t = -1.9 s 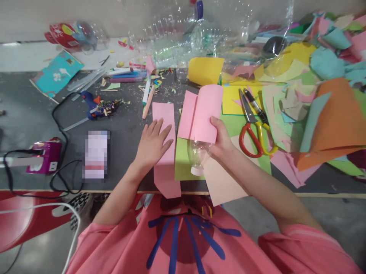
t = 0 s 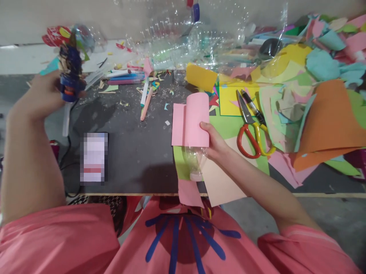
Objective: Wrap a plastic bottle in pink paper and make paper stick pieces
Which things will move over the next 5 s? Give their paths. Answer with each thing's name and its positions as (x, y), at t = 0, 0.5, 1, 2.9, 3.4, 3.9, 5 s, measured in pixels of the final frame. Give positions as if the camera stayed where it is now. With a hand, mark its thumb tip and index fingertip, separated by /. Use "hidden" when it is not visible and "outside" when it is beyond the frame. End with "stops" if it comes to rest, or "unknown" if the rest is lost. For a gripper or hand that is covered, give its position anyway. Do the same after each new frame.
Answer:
plastic bottle wrapped in pink paper: (196, 131) (197, 130) (199, 126) stops
blue hot glue gun: (71, 68) (103, 74) (136, 107) (151, 126) (151, 126) (150, 125) (148, 125)
left hand: (89, 99)/(83, 82) (122, 106)/(120, 101) (140, 126)/(141, 121) (145, 135)/(141, 138) (145, 135)/(144, 137) (149, 134)/(152, 133) (152, 127)/(147, 129)
right hand: (197, 123)/(191, 123) (199, 121)/(193, 123) (200, 118)/(195, 120) (204, 115)/(198, 116) stops

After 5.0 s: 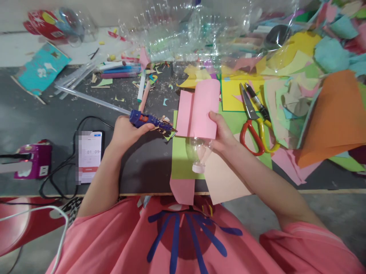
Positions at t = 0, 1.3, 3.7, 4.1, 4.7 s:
plastic bottle wrapped in pink paper: (203, 122) (200, 127) (202, 131) (201, 129) (203, 122)
blue hot glue gun: (146, 122) (142, 118) (106, 102) (99, 102) (85, 103)
left hand: (151, 124)/(146, 126) (145, 121)/(139, 125) (113, 99)/(108, 104) unknown
right hand: (205, 112)/(198, 113) (201, 120)/(191, 121) (205, 129)/(192, 127) (204, 125)/(191, 122) (206, 117)/(195, 117)

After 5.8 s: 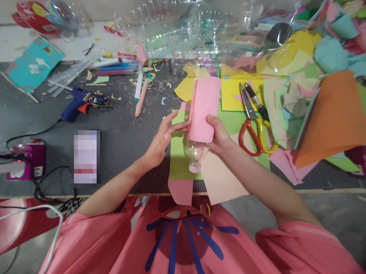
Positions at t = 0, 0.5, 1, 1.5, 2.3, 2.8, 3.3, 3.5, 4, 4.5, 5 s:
plastic bottle wrapped in pink paper: (202, 122) (203, 120) (205, 119) (203, 123) (195, 134) (193, 139) (192, 141) (193, 138) (196, 129) (197, 123) (192, 125)
blue hot glue gun: (80, 102) (80, 102) (80, 102) (80, 102) (80, 102) (80, 102) (80, 102) (80, 102) (80, 102) (80, 102) (72, 82)
left hand: (167, 133)/(179, 113) (171, 138)/(189, 123) (180, 148)/(195, 136) (182, 151)/(196, 129) (176, 145)/(185, 116) (173, 142)/(179, 111) (168, 138)/(174, 110) (158, 132)/(162, 128) (173, 131)/(172, 135) (82, 95)/(81, 99) (94, 98)/(76, 95)
right hand: (204, 115)/(189, 119) (209, 110)/(192, 115) (212, 109)/(193, 114) (210, 116)/(190, 117) (199, 133)/(183, 129) (198, 138)/(180, 135) (196, 141)/(176, 136) (199, 136)/(178, 133) (203, 117)/(187, 124) (204, 112)/(206, 106) (186, 137)/(197, 101)

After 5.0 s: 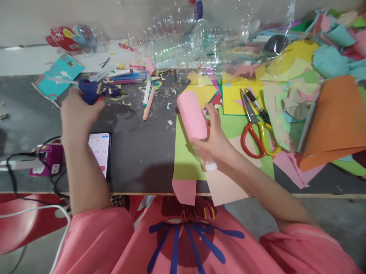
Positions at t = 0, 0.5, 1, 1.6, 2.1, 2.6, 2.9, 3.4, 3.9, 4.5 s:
plastic bottle wrapped in pink paper: (196, 127) (219, 114) (219, 114) (219, 114) (219, 114) (219, 114) (216, 113) (195, 132) (197, 127) (196, 127)
blue hot glue gun: (94, 90) (154, 102) (151, 101) (115, 86) (79, 88) (98, 103) (99, 106) (101, 108) stops
left hand: (108, 103)/(93, 101) (162, 120)/(151, 108) (163, 118)/(147, 103) (134, 110)/(115, 91) (96, 108)/(82, 94) (109, 115)/(95, 110) (106, 113)/(95, 106) (185, 132)/(187, 110) (186, 141)/(196, 133) (189, 148)/(195, 148)
right hand: (189, 139)/(200, 106) (206, 122)/(208, 116) (177, 108)/(187, 122) (175, 102)/(186, 116) unknown

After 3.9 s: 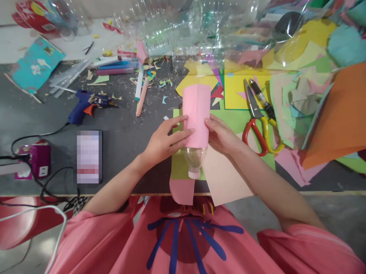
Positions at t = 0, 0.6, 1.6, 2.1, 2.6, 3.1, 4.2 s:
plastic bottle wrapped in pink paper: (196, 127) (195, 127) (195, 139) (195, 142) (195, 143) (194, 145) (196, 142)
left hand: (184, 140)/(194, 132) (187, 148)/(194, 147) (180, 142)/(186, 115) (177, 138)/(181, 111) (175, 137)/(180, 111) (170, 132)/(178, 113) (173, 136)/(182, 120)
right hand: (202, 119)/(193, 116) (203, 118)/(194, 117) (197, 138)/(192, 117) (196, 142)/(189, 117) (195, 142)/(188, 120) (196, 144)/(188, 122) (196, 140)/(190, 120)

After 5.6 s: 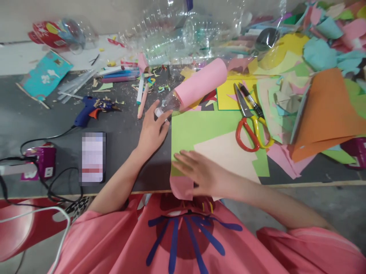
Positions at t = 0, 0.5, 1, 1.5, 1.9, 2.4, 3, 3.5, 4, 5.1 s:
pink paper strip: (181, 183) (169, 194) (174, 153) (176, 160) (181, 141) (167, 144) (178, 128) (179, 141) (181, 151) (181, 147)
left hand: (167, 123)/(171, 113) (168, 125)/(173, 114) (179, 133)/(182, 120) (179, 127)/(173, 135) (156, 109)/(154, 122) (143, 106)/(138, 109) (149, 117)/(165, 118) (177, 126)/(165, 132) (179, 131)/(176, 128) (175, 126)/(177, 125)
right hand: (183, 190)/(171, 165) (178, 216)/(162, 224) (194, 111)/(191, 120) (183, 134)/(177, 132) (183, 144)/(174, 134) (187, 156)/(171, 159) (184, 134)/(198, 143) (183, 133)/(194, 136) (185, 131)/(191, 136) (187, 127)/(192, 133)

